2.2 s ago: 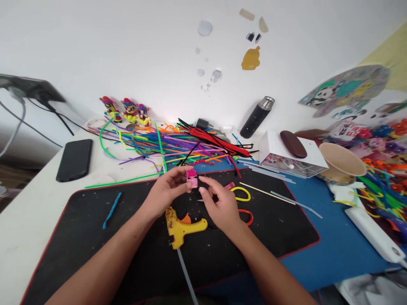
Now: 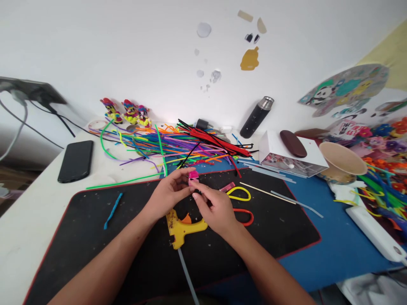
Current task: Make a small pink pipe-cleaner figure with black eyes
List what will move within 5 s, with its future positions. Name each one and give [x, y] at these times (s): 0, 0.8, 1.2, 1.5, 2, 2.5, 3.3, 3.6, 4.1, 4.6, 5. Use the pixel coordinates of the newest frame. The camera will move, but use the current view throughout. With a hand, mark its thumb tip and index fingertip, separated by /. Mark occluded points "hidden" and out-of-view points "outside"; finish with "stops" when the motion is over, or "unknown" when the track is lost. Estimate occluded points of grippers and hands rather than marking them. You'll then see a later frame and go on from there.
small pink pipe-cleaner figure: [193, 178] [193, 178] [187, 173] [189, 174] [189, 174] [188, 174] [169, 161] [174, 163] [179, 166] stops
yellow hot glue gun: [179, 229] [179, 229] [179, 229] [179, 229] [179, 229] [177, 229] [184, 226] [205, 198] [213, 182] stops
left hand: [197, 188]/[196, 171] [196, 187]/[195, 169] [192, 181]/[189, 165] [193, 182]/[191, 166] [193, 182]/[191, 166] [192, 183]/[190, 165] [174, 168]/[169, 151] [179, 170]/[174, 154] [184, 173]/[179, 156] [185, 174]/[181, 158] [186, 175]/[182, 158]
right hand: [196, 194]/[189, 182] [204, 193]/[197, 186] [226, 187]/[222, 187] [222, 189]/[220, 190] [212, 196]/[211, 196] [184, 243]/[183, 216] [195, 236]/[187, 222] [207, 211]/[204, 202] [211, 188]/[202, 193] [209, 187]/[201, 195] [208, 189]/[202, 200]

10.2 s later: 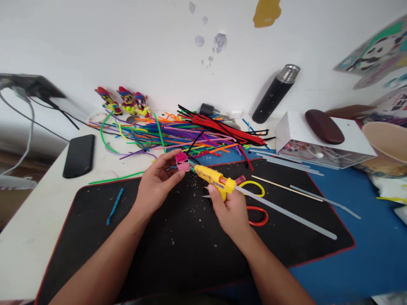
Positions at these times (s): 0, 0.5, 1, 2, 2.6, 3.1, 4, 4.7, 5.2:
small pink pipe-cleaner figure: [182, 161] [180, 160] [175, 157] [176, 160] [180, 162] [181, 162] [186, 166] [192, 172] [193, 173]
yellow hot glue gun: [217, 180] [214, 182] [207, 196] [179, 221] stops
left hand: [187, 171]/[181, 151] [185, 169]/[179, 151] [181, 165]/[174, 148] [183, 167]/[175, 148] [185, 170]/[179, 150] [186, 171]/[181, 151] [191, 175]/[187, 154] [195, 181]/[194, 162] [196, 183]/[195, 162]
right hand: [210, 185]/[209, 197] [208, 189]/[201, 190] [201, 203]/[201, 200] [224, 190]/[221, 190] [223, 185]/[221, 187] [222, 186]/[221, 187] [214, 179]/[212, 180] [200, 176]/[199, 178] [200, 177]/[198, 178]

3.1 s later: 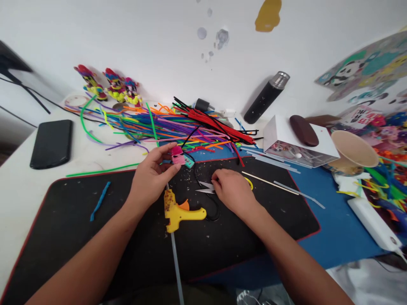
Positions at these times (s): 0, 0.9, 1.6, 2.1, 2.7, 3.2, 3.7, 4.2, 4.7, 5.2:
small pink pipe-cleaner figure: [178, 155] [183, 159] [189, 166] stops
left hand: [183, 164]/[178, 144] [188, 168]/[183, 148] [193, 174]/[191, 156] stops
right hand: [215, 180]/[214, 182] [209, 173]/[207, 175] [198, 170]/[195, 172] [197, 171]/[194, 172] [197, 171]/[194, 172] [197, 171]/[193, 171] [198, 170]/[195, 172] [199, 171]/[195, 173] [198, 174]/[192, 172] [197, 174]/[189, 172]

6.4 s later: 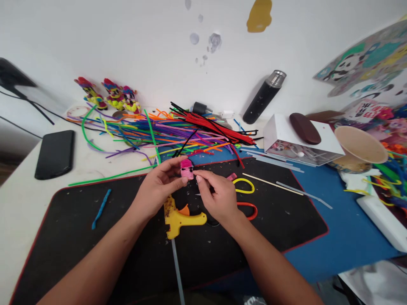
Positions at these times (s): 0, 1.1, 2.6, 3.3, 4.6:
small pink pipe-cleaner figure: [187, 169] [188, 169] [187, 168] [187, 168] [178, 162]
left hand: [191, 178]/[188, 159] [192, 178]/[189, 160] [191, 178]/[188, 159] [191, 178]/[187, 158] [182, 170]/[178, 150]

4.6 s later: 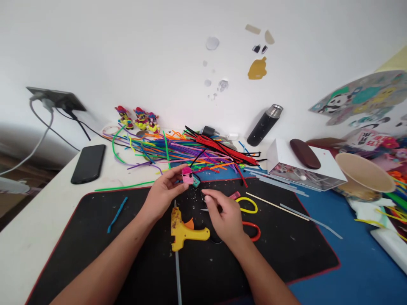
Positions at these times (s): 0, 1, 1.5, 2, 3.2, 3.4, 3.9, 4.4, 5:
small pink pipe-cleaner figure: [188, 176] [183, 174] [177, 170] [181, 171] [185, 174] stops
yellow hot glue gun: [180, 232] [180, 232] [211, 202] hidden [206, 197] stops
left hand: [191, 184]/[188, 166] [186, 182]/[184, 164] [182, 177]/[178, 160] [185, 178]/[181, 161] [188, 182]/[187, 164] stops
right hand: [207, 197]/[200, 193] [185, 243]/[184, 225] [210, 215]/[204, 208] unknown

